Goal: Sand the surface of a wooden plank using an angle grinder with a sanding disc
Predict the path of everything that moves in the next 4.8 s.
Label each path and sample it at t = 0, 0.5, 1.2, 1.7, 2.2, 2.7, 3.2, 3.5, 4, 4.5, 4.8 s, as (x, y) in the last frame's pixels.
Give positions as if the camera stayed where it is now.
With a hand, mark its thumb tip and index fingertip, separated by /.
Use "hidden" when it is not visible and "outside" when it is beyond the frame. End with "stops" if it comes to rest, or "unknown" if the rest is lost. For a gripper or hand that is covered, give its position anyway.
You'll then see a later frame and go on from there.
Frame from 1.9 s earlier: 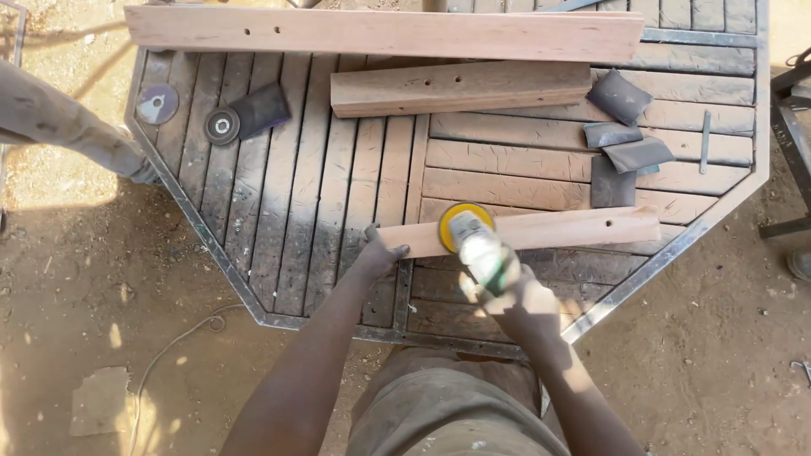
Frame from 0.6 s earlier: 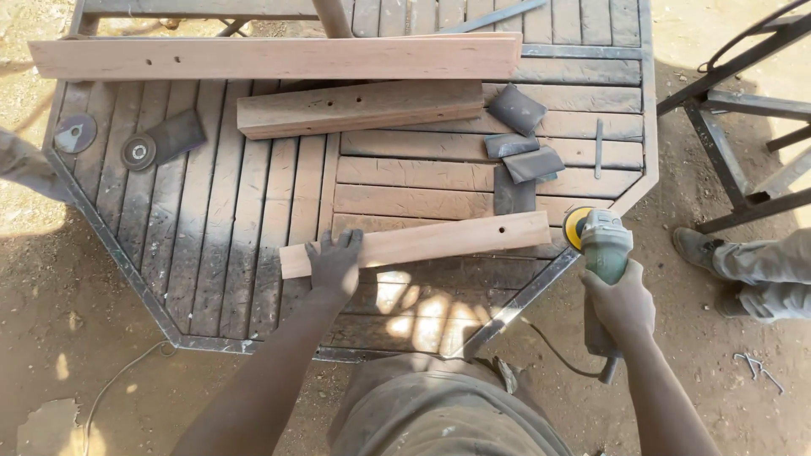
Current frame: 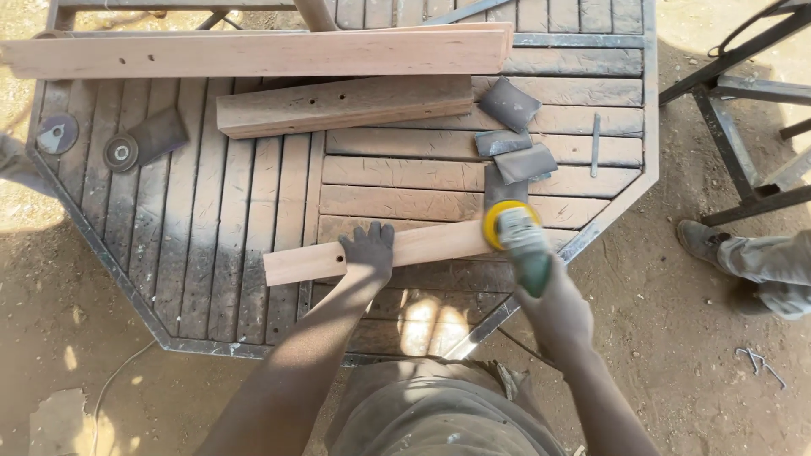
green angle grinder with yellow sanding disc: (522, 246) (498, 259) (481, 270) (555, 269) (320, 293) (514, 256) (272, 273) (330, 273) (267, 294) (269, 306) (369, 285)
short wooden plank with drilled holes: (404, 248) (406, 248) (405, 248) (427, 246) (419, 244) (411, 246) (415, 246) (411, 247) stops
left hand: (381, 250)/(386, 233) (379, 251)/(386, 234) (377, 262)/(384, 234) (305, 284)/(280, 235) (258, 265)/(272, 265) (254, 258)/(265, 259) (228, 252)/(277, 254) (227, 249)/(278, 252) stops
right hand: (514, 293)/(544, 264) (495, 304)/(526, 270) (483, 315)/(508, 285) (526, 300)/(569, 292) (324, 339)/(357, 313) (489, 272)/(525, 279) (276, 322)/(301, 282) (312, 306)/(350, 283) (269, 340)/(297, 299) (273, 354)/(301, 311) (348, 325)/(392, 311)

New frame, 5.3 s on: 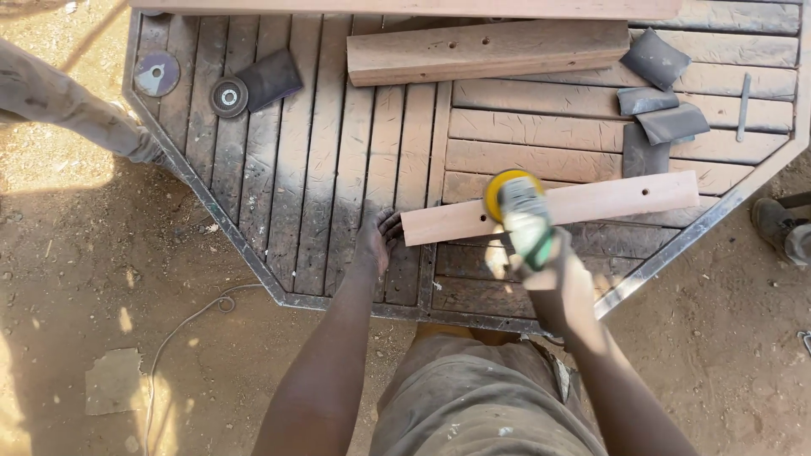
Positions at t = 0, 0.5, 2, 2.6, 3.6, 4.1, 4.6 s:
green angle grinder with yellow sanding disc: (523, 217) (683, 218) (662, 218) (586, 214) (750, 263) (643, 227) (528, 232)
left hand: (366, 200)/(396, 208) (407, 215)/(399, 213) (352, 208)/(394, 214) (416, 219)/(397, 213) (553, 221)/(541, 194) (389, 222)/(389, 220) (357, 228)/(396, 223)
right hand: (519, 255)/(556, 249) (653, 252)/(694, 250) (631, 248)/(665, 248) (576, 258)/(604, 232) (734, 285)/(726, 278) (611, 269)/(647, 259) (521, 276)/(549, 263)

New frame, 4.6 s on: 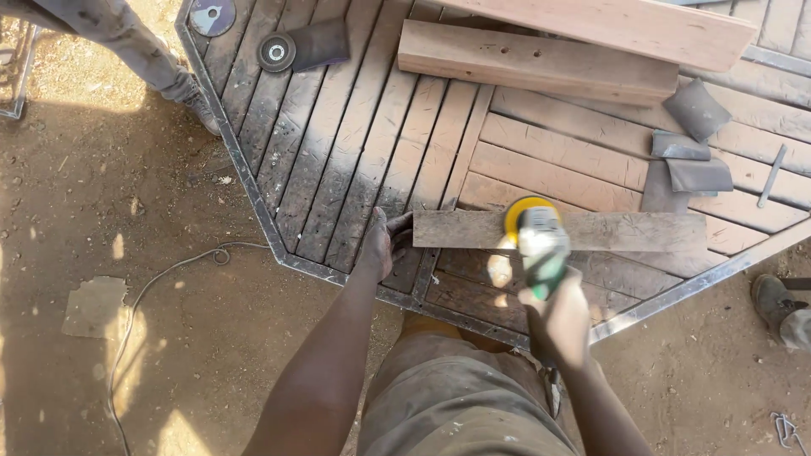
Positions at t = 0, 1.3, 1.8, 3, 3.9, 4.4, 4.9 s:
green angle grinder with yellow sanding disc: (541, 244) (481, 230) (463, 237) (506, 268) (565, 287) (518, 269) (458, 255)
right hand: (525, 284)/(554, 279) (463, 275)/(496, 261) (449, 285)/(484, 263) (491, 317)/(517, 312) (531, 316)/(567, 317) (494, 313)/(524, 312) (461, 305)/(490, 276)

